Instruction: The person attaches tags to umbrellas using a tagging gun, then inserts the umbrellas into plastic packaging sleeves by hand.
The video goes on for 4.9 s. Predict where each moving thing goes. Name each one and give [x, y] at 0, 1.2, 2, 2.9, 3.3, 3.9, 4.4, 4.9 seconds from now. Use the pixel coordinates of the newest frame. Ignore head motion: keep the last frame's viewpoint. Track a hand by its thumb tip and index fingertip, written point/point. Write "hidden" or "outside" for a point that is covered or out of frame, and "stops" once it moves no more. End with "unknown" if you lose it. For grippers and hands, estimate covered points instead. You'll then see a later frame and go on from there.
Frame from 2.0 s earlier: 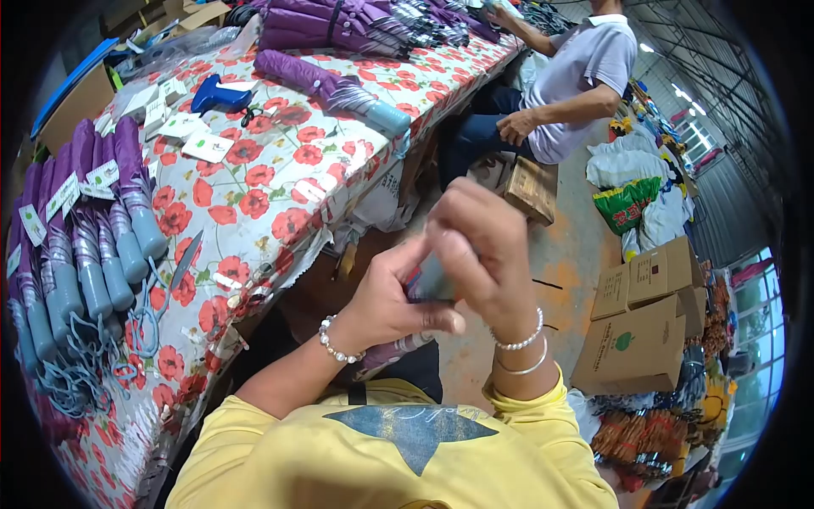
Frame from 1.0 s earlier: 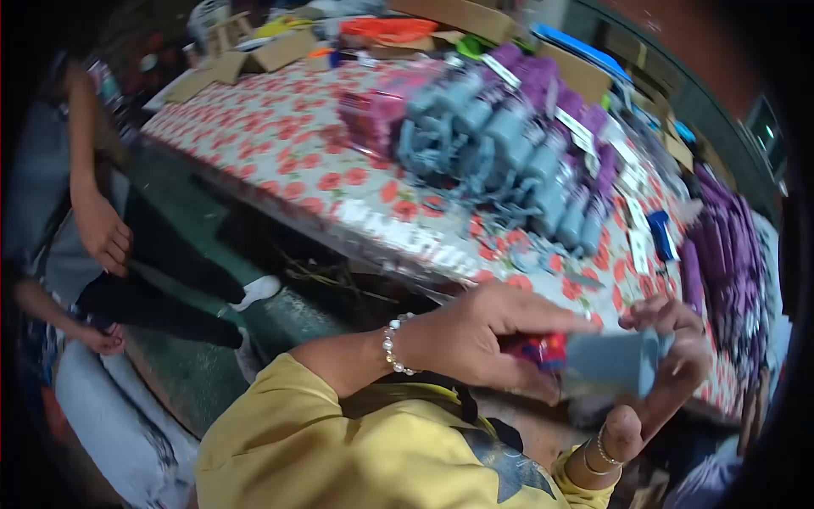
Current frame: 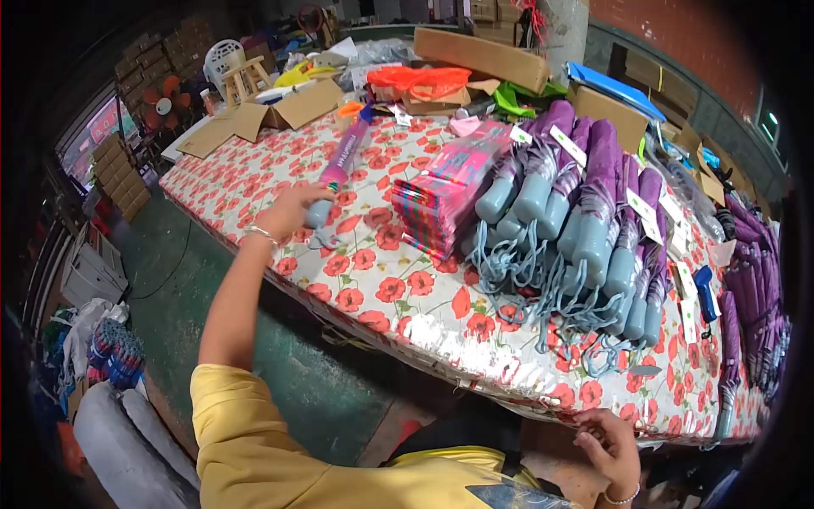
purple umbrella in printed plastic sleeve: [341, 163] [336, 154] [311, 158] [687, 452] [681, 426] [682, 415] [674, 402] [683, 394]
left hand: [313, 209]/[331, 192] [286, 176]/[278, 176] [281, 180]/[276, 197] [721, 430]/[739, 391] [730, 317]/[729, 301] [704, 307]/[717, 308] [697, 289]/[703, 301] [695, 309]/[698, 309]
right hand: [582, 435]/[582, 419] [631, 431]/[629, 417] [678, 441]/[678, 434] [623, 504]/[662, 460] [616, 506]/[650, 477] [614, 505]/[658, 479] [615, 499]/[665, 468] [638, 490]/[681, 466]

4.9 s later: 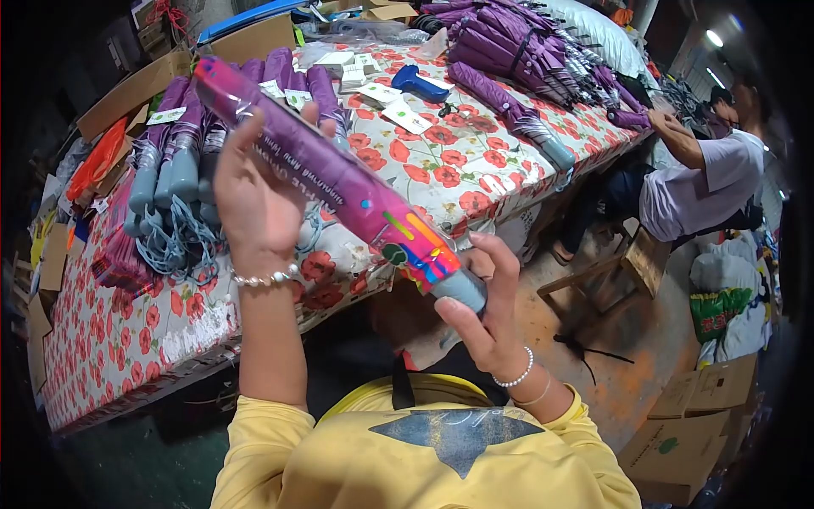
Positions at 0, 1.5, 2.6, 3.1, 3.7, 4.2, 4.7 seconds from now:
purple umbrella in printed plastic sleeve: [341, 185] [127, 253] [83, 260] [81, 279] [86, 266] [65, 244] [427, 82]
left hand: [252, 119]/[293, 108] [148, 260]/[158, 233] [83, 276]/[75, 283] [82, 293]/[79, 303] [85, 289]/[81, 298] [80, 258]/[69, 257] [420, 155]/[411, 138]
right hand: [445, 306]/[475, 236] [256, 387]/[226, 346] [308, 275]/[302, 250] [307, 279]/[310, 252] [310, 276]/[307, 255] [310, 282]/[307, 265] [420, 316]/[451, 176]

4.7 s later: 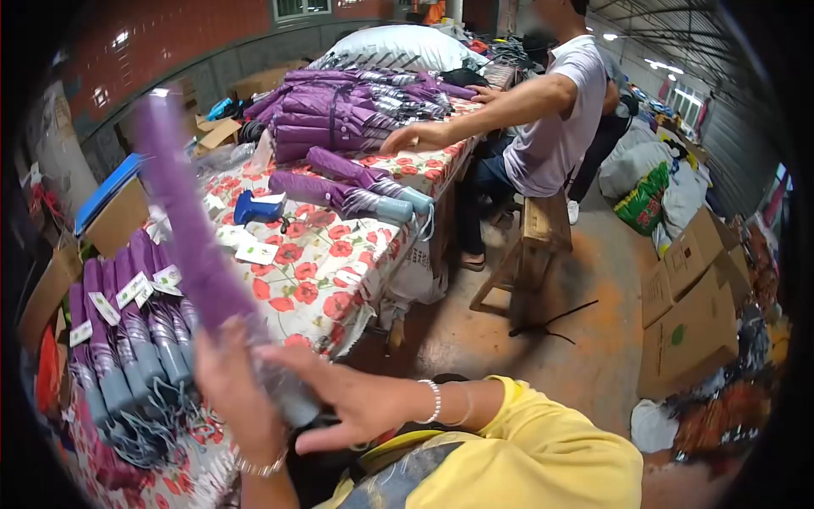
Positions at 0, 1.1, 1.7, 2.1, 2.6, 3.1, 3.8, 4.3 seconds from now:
purple umbrella in printed plastic sleeve: [214, 274] [491, 164] [486, 161] [484, 162] [470, 172] [147, 318] hidden hidden
left hand: [237, 339]/[234, 315] [370, 307]/[377, 263] [372, 305]/[379, 263] unknown
right hand: [306, 445]/[267, 340] [517, 208]/[499, 197] [513, 207]/[496, 203] [511, 209]/[495, 204] [516, 257]/[484, 242] [305, 460]/[261, 442] [248, 420]/[221, 408] [243, 336]/[215, 327]

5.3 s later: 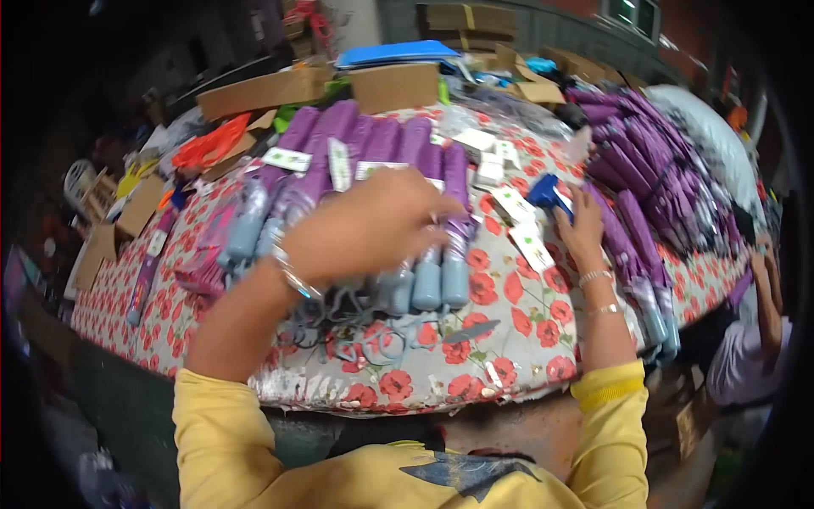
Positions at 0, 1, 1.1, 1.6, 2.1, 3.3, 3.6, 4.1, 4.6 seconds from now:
blue tagging gun: [549, 193] [549, 193] [549, 193] [549, 193] [549, 193] hidden [654, 467] [582, 430] [590, 419]
stack of white paper tags: [532, 247] [532, 247] [532, 247] [532, 247] [532, 247] [539, 255] [581, 315] [559, 383] [544, 387]
pile of tagged purple umbrellas: [356, 204] [330, 189] [325, 190] [280, 228] [274, 211] [280, 208] stops
stack of pink plastic sleeves: [214, 248] [224, 252] [223, 254] [180, 268] [162, 247] hidden hidden [171, 314] [171, 314]
left hand: [432, 235]/[442, 209] [226, 238]/[222, 199] [225, 238]/[221, 198] [190, 243]/[189, 210] [167, 240]/[171, 222] [520, 244]/[552, 248] [582, 327]/[569, 315] [540, 402]/[564, 374] [556, 445]/[571, 334]
right hand: [559, 212]/[568, 184] [430, 183]/[435, 176] [424, 184]/[428, 178] [354, 186]/[358, 179] [340, 183]/[353, 167] [700, 479]/[726, 432] [643, 487]/[641, 436] [578, 443]/[564, 393] [596, 421]/[562, 380]

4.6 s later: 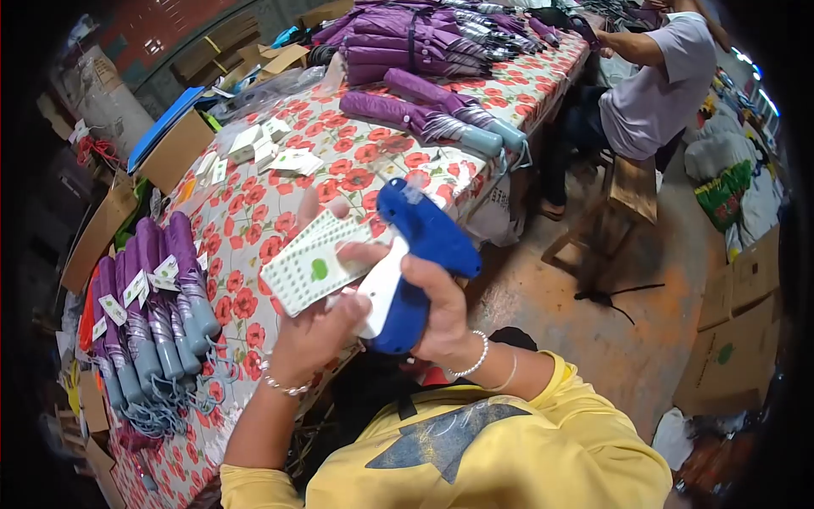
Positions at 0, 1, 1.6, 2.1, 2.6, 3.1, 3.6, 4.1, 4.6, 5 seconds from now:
blue tagging gun: [417, 255] [473, 267] [431, 283] [426, 277] [437, 271] [518, 126] [486, 157] [501, 154] [419, 296] [398, 289]
stack of white paper tags: [314, 263] [331, 232] [320, 268] [316, 268] [364, 280] [320, 179] [336, 217] [356, 264] [336, 266] [316, 272]
folded purple umbrella with gray handle: [420, 121] [420, 121] [420, 121] [420, 121] [420, 121] [420, 121] [389, 141] [355, 240] [337, 254] [338, 255]
left hand: [363, 301]/[316, 208] [350, 234]/[368, 232] [361, 261]/[354, 258] [355, 250]/[353, 257] [383, 264]/[375, 252] [332, 176]/[333, 184] [403, 129]/[379, 138] [345, 280]/[335, 235] [328, 281]/[327, 261] [325, 269]/[320, 262]
right hand: [412, 251]/[352, 246] [459, 290]/[425, 277] [418, 315]/[398, 292] [408, 302]/[400, 297] [429, 297]/[407, 300] [505, 151]/[493, 144] [471, 178]/[460, 174] [483, 168]/[467, 174] [413, 319]/[394, 309] [384, 316]/[374, 313]

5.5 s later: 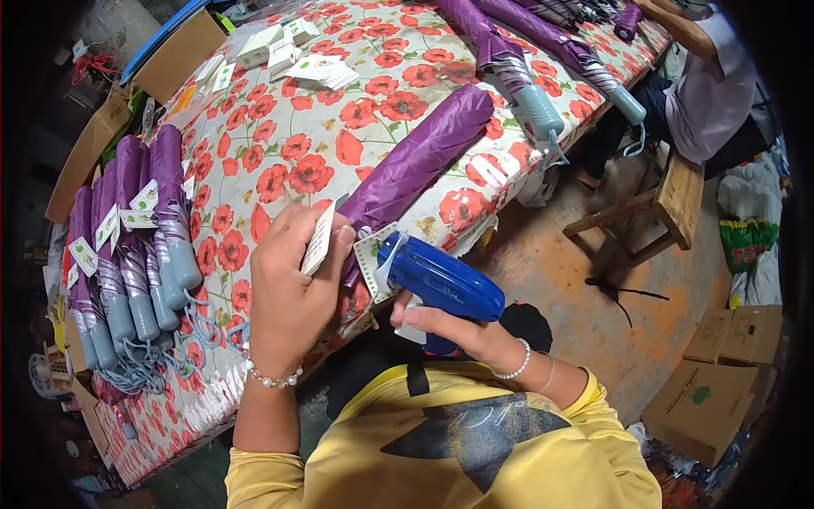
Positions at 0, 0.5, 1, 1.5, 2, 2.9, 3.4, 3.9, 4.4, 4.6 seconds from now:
blue tagging gun: [440, 288] [426, 291] [551, 317] [547, 308] [619, 256] [584, 270] [458, 305] stops
stack of white paper tags: [319, 238] [338, 280] [293, 253] [129, 238] [168, 239] [288, 242] [270, 260] [281, 273] stops
folded purple umbrella with gray handle: [369, 214] [361, 222] [313, 242] [130, 217] [165, 208] stops
folded purple umbrella with gray handle: [505, 61] [505, 61] [505, 61] [505, 61] [505, 61] [413, 120] [397, 117] stops
left hand: [347, 233]/[337, 227] [351, 257]/[349, 244] [310, 261]/[290, 236] [166, 254]/[136, 225] [146, 180]/[136, 183] [345, 254]/[345, 234] [328, 258]/[323, 242] [328, 271]/[323, 252] [318, 265]/[318, 248] [320, 267]/[319, 248]
right hand: [407, 320]/[398, 261] [394, 318]/[390, 256] [535, 348]/[501, 282] [538, 331]/[507, 283] [602, 269]/[565, 222] [492, 311]/[481, 241] [421, 349]/[402, 293] [413, 344]/[398, 308] [413, 341]/[392, 306] [414, 339]/[398, 320]

